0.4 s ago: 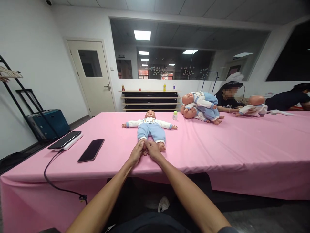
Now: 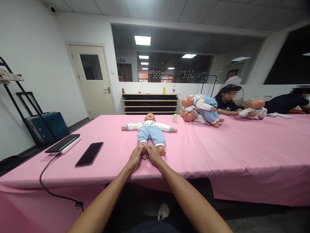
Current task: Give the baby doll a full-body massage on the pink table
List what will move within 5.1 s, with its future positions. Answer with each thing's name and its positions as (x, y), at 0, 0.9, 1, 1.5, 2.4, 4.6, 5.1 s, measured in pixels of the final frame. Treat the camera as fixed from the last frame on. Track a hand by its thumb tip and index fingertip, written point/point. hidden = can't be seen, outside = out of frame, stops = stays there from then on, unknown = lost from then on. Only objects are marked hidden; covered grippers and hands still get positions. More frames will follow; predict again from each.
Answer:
left hand: (143, 146)/(147, 145) (144, 145)/(147, 144) (144, 145)/(147, 143) (144, 145)/(147, 143) (143, 146)/(146, 143) (143, 153)/(143, 150) (144, 154)/(144, 150)

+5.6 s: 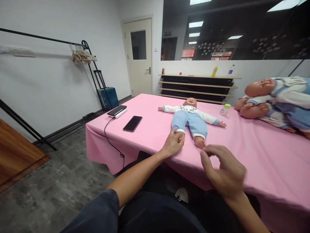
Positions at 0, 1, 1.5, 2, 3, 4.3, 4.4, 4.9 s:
left hand: (183, 141)/(185, 136) (184, 142)/(189, 139) (183, 142)/(188, 140) (183, 144)/(188, 137) (183, 142)/(188, 141) (187, 143)/(189, 142) (188, 144)/(189, 143) (183, 144)/(187, 144)
right hand: (200, 154)/(201, 150) (199, 144)/(198, 141) (201, 144)/(199, 140) (197, 145)/(198, 140) (199, 145)/(197, 139) (197, 145)/(195, 140) (198, 145)/(195, 142) (202, 145)/(200, 146)

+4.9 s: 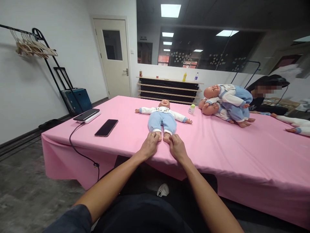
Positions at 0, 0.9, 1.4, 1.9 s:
right hand: (170, 140)/(169, 141) (170, 141)/(168, 138) (170, 141)/(168, 138) (168, 142)/(167, 135)

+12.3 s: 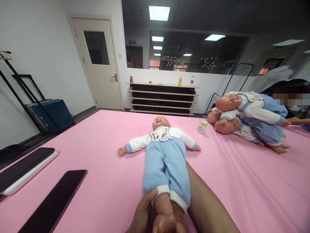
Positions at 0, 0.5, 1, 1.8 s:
baby doll in blue and white outfit: (164, 152) (162, 153) (165, 157) (171, 158)
left hand: (156, 184)/(156, 232) (152, 182)/(155, 231) (164, 192)/(175, 232) (166, 195)/(154, 169)

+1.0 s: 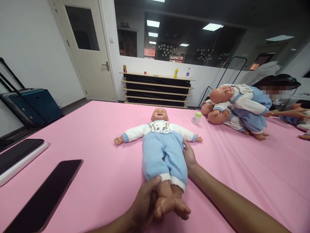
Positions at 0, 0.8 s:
left hand: (161, 174)/(172, 206) (163, 177)/(151, 156)

